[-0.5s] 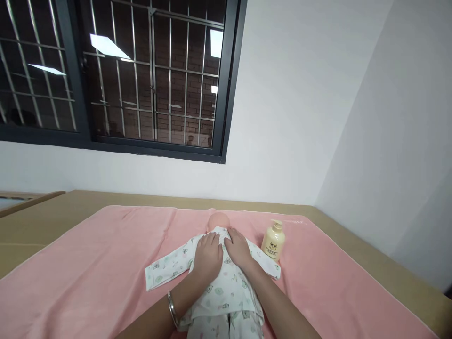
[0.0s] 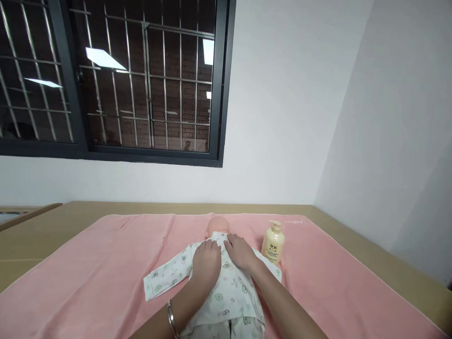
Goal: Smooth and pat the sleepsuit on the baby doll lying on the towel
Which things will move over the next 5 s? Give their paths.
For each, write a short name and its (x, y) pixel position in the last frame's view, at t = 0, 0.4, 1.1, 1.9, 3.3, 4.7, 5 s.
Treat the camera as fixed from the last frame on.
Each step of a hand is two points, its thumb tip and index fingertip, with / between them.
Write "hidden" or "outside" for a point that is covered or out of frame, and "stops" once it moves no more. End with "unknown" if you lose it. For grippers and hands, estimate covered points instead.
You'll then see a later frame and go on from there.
left hand: (215, 245)/(215, 248) (214, 246)/(215, 246) (214, 246)/(211, 237) (216, 246)/(219, 242) (215, 245)/(213, 237) (212, 246)/(207, 232) (212, 247)/(209, 234)
right hand: (226, 240)/(225, 242) (224, 243)/(224, 239) (222, 244)/(224, 240) (224, 243)/(225, 240) (223, 243)/(225, 238) (222, 241)/(223, 232) (221, 242)/(221, 232)

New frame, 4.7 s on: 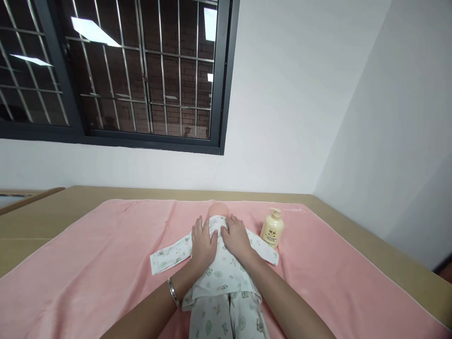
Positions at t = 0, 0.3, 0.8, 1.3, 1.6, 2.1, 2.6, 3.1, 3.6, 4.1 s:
left hand: (214, 230)/(209, 217) (214, 230)/(211, 219) (216, 229)/(214, 217) (251, 222)/(254, 203) (257, 227)/(259, 201) (269, 219)/(266, 207) (258, 199)/(263, 205) (247, 207)/(256, 214) (226, 237)/(224, 220) (213, 211)/(230, 217)
right hand: (224, 226)/(225, 217) (223, 226)/(223, 217) (234, 216)/(232, 204) (291, 202)/(286, 193) (296, 206)/(293, 198) (286, 208)/(282, 202) (279, 216)/(273, 216) (279, 215)/(273, 212) (272, 214)/(278, 204) (216, 222)/(222, 207)

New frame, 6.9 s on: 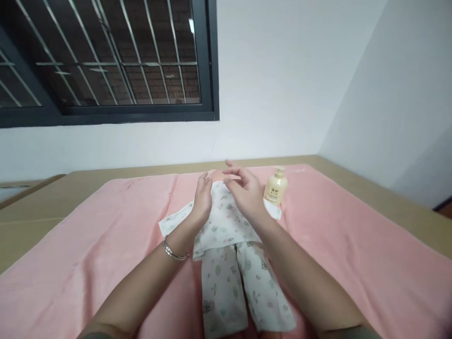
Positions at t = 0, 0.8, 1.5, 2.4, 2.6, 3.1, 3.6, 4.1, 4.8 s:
left hand: (209, 176)/(210, 171) (211, 184)/(215, 180) (216, 187)/(216, 183) (221, 191)/(221, 188) (221, 189)/(217, 189) (220, 192)/(219, 188) (224, 195)/(221, 187) (222, 196)/(227, 190) (218, 193)/(219, 187)
right hand: (225, 181)/(221, 174) (222, 201)/(222, 188) (229, 198)/(224, 197) (228, 189)/(227, 187) (229, 194)/(227, 190) (229, 190)/(229, 186) (229, 188)/(228, 184) (230, 189)/(226, 187) (228, 195)/(229, 186)

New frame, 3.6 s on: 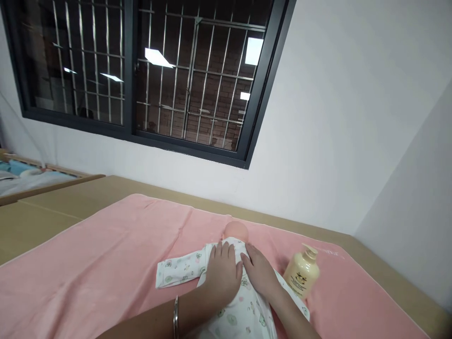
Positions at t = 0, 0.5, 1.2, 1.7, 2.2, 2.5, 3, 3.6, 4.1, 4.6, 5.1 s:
left hand: (237, 260)/(235, 247) (235, 260)/(241, 254) (231, 253)/(233, 245) (232, 255)/(234, 243) (232, 254)/(234, 245) (231, 254)/(233, 244) (230, 250)/(234, 245) (225, 236)/(228, 241) (234, 249)/(233, 237) (231, 248)/(237, 245) (227, 247)/(225, 225)
right hand: (244, 252)/(243, 244) (245, 254)/(240, 248) (241, 261)/(243, 248) (243, 259)/(244, 248) (243, 258)/(242, 248) (245, 251)/(240, 246) (239, 258)/(239, 242) (235, 265)/(231, 249) stops

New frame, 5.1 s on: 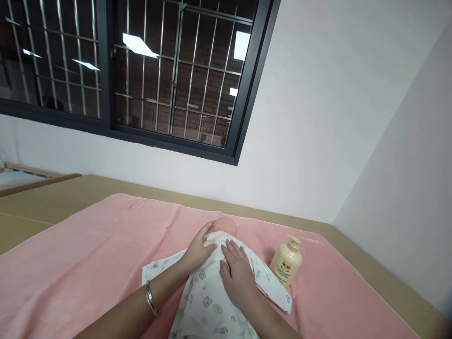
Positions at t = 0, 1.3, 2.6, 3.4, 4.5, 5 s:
left hand: (216, 242)/(214, 221) (211, 242)/(207, 216) (204, 251)/(214, 215) (215, 240)/(213, 215) (216, 243)/(221, 233) (214, 242)/(220, 225)

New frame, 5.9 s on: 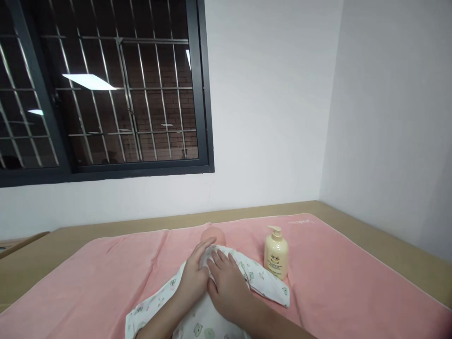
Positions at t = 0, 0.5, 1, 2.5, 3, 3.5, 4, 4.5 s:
left hand: (204, 269)/(213, 240) (226, 250)/(221, 253) (250, 253)/(242, 250) (197, 232)/(222, 237) (169, 233)/(212, 230) (150, 232)/(198, 222) unknown
right hand: (210, 277)/(205, 260) (262, 251)/(245, 253) (286, 235)/(286, 239) (222, 247)/(222, 222) outside/(123, 330) outside/(133, 317) outside/(150, 295) (165, 334)/(150, 289)

